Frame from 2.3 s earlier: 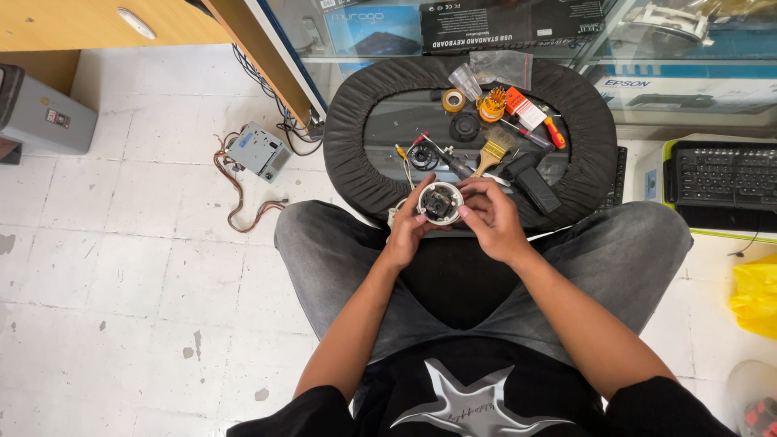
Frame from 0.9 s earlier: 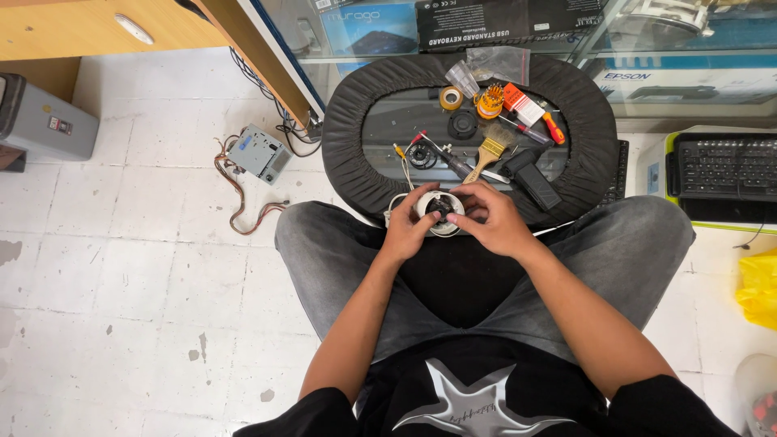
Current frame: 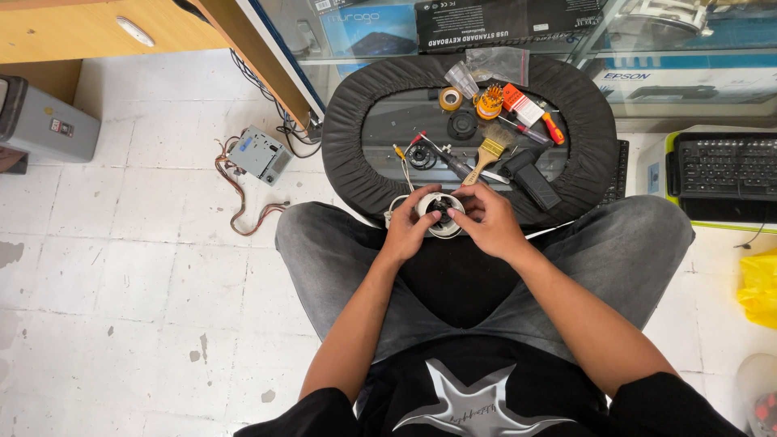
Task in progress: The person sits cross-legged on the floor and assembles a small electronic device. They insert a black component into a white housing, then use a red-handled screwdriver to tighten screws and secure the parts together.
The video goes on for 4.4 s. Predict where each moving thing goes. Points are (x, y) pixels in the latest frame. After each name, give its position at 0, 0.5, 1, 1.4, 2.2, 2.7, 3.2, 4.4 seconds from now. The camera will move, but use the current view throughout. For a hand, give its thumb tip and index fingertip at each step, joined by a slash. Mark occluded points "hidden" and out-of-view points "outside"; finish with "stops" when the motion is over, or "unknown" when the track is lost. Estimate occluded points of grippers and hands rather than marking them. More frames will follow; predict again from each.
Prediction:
left hand: (439, 212)/(438, 185) (432, 208)/(441, 188) (425, 202)/(436, 182) (438, 222)/(439, 182) (429, 226)/(436, 180) (432, 227)/(438, 183) (430, 225)/(437, 183) (431, 221)/(433, 180)
right hand: (452, 214)/(453, 193) (452, 210)/(455, 198) (445, 216)/(450, 193) (452, 215)/(454, 195) (449, 219)/(449, 193) (453, 219)/(451, 196) (449, 223)/(444, 207) (448, 219)/(447, 204)

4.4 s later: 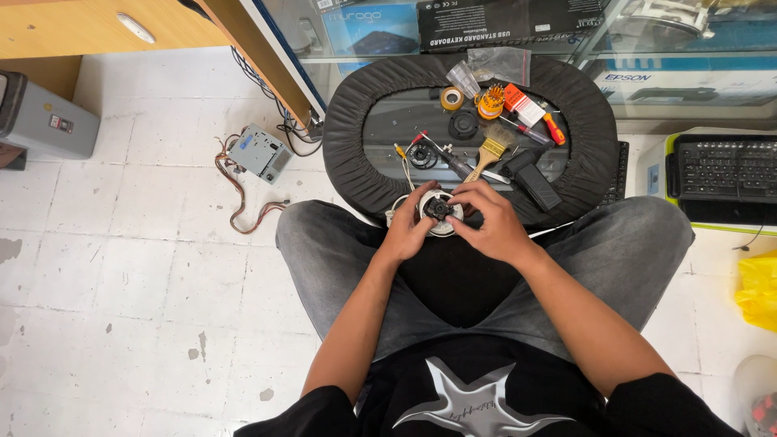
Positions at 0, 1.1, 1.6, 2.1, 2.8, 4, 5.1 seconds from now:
black camera lens module: (438, 210) (434, 211) (440, 213) (439, 209) (439, 209) (434, 209) (458, 198)
left hand: (432, 220)/(434, 179) (417, 198)/(435, 181) (426, 199)/(441, 185) (423, 196)/(438, 182) (421, 196)/(440, 182) (415, 193)/(433, 179) (414, 193)/(431, 178)
right hand: (449, 218)/(449, 203) (454, 217)/(440, 207) (446, 220)/(444, 208) (442, 214)/(446, 207) (438, 213)/(445, 209) (437, 215)/(442, 208) (468, 191)/(470, 189)

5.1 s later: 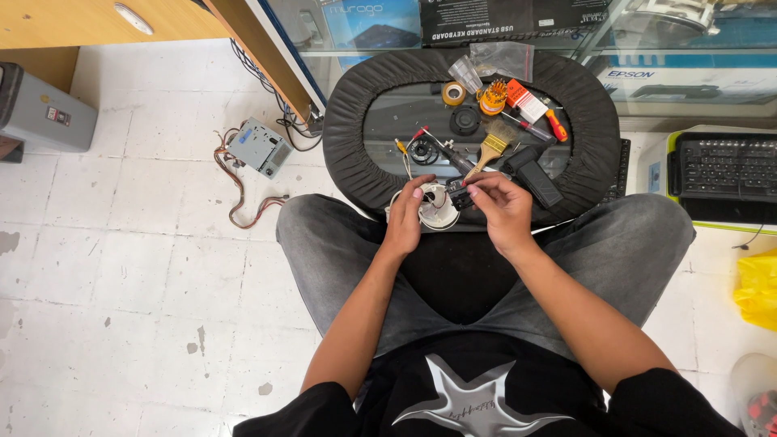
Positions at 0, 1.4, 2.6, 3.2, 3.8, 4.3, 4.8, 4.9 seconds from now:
black camera lens module: (459, 194) (450, 199) (444, 201) stops
left hand: (415, 189)/(432, 173) (432, 206)/(434, 174) (421, 193)/(428, 172) (427, 195)/(428, 172) (435, 199)/(429, 172) stops
right hand: (469, 187)/(471, 185) (461, 193)/(463, 191) (443, 208)/(452, 200) (450, 206)/(454, 202) (453, 201)/(442, 192) (451, 207)/(448, 200) stops

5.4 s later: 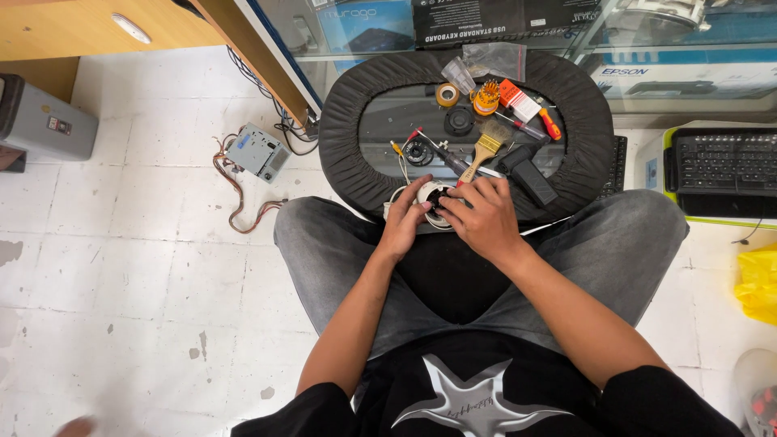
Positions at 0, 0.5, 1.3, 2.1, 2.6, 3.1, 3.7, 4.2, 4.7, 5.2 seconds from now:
left hand: (427, 203)/(430, 177) (425, 201)/(428, 179) (426, 199)/(427, 180) (433, 211)/(430, 176) (431, 216)/(430, 176) (432, 204)/(437, 173) (419, 197)/(435, 172) (418, 197)/(429, 172) (416, 194)/(424, 172) (408, 192)/(414, 168)
right hand: (443, 206)/(443, 202) (440, 207)/(441, 201) (443, 207)/(444, 200) (448, 207)/(443, 199) (448, 212)/(446, 201) (445, 212)/(445, 203) (442, 209)/(444, 203) (439, 206)/(442, 201) (437, 206)/(441, 198) (440, 208)/(453, 180)

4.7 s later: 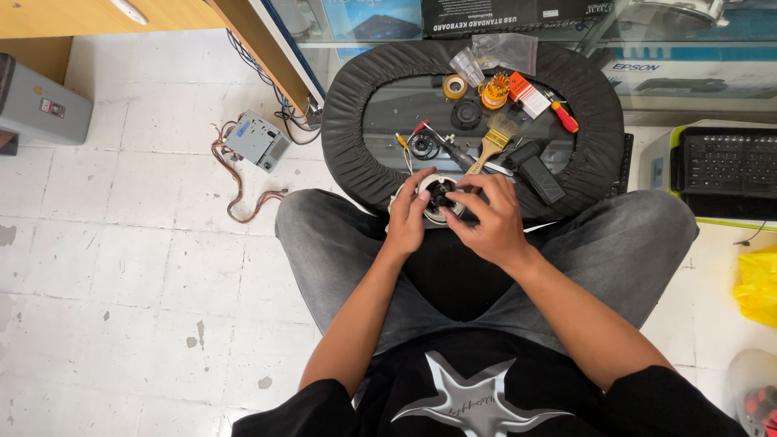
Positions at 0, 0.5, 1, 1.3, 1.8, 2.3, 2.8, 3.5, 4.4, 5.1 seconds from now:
left hand: (422, 190)/(431, 167) (414, 187)/(421, 162) (413, 188)/(419, 164) (404, 184)/(420, 166) (403, 184)/(422, 168) (410, 187)/(420, 169) (413, 189)/(417, 170) (432, 199)/(420, 171) (427, 197)/(421, 174) (423, 189)/(431, 178)
right hand: (445, 203)/(449, 195) (448, 205)/(462, 176) (445, 208)/(457, 179) (448, 206)/(459, 179) (449, 206)/(459, 179) (453, 203)/(460, 180) (457, 201)/(461, 180) (449, 204)/(455, 192) stops

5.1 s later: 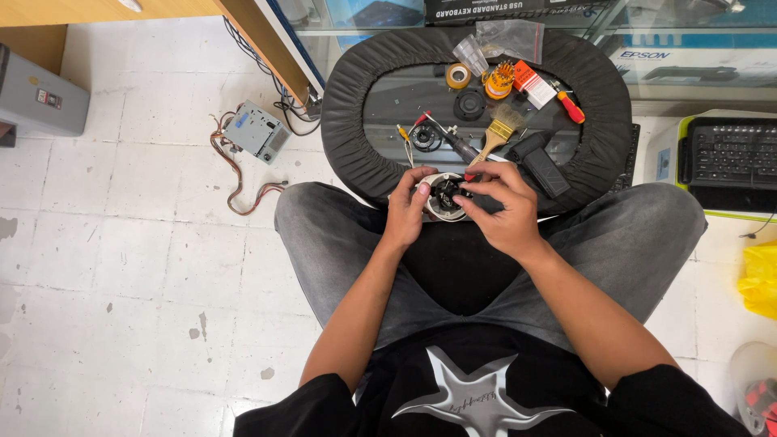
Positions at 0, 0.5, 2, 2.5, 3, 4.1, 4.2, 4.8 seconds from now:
left hand: (425, 182)/(433, 170) (422, 182)/(430, 169) (423, 185)/(427, 167) (427, 189)/(428, 166) (429, 187)/(436, 165) (430, 192)/(435, 163) (436, 193)/(436, 163) (434, 186)/(436, 164)
right hand: (455, 193)/(461, 183) (452, 202)/(455, 191) (447, 204)/(457, 183) (443, 201)/(450, 187) (445, 205)/(472, 164) (452, 195)/(459, 169) (455, 188)/(459, 169) (454, 192)/(454, 179)

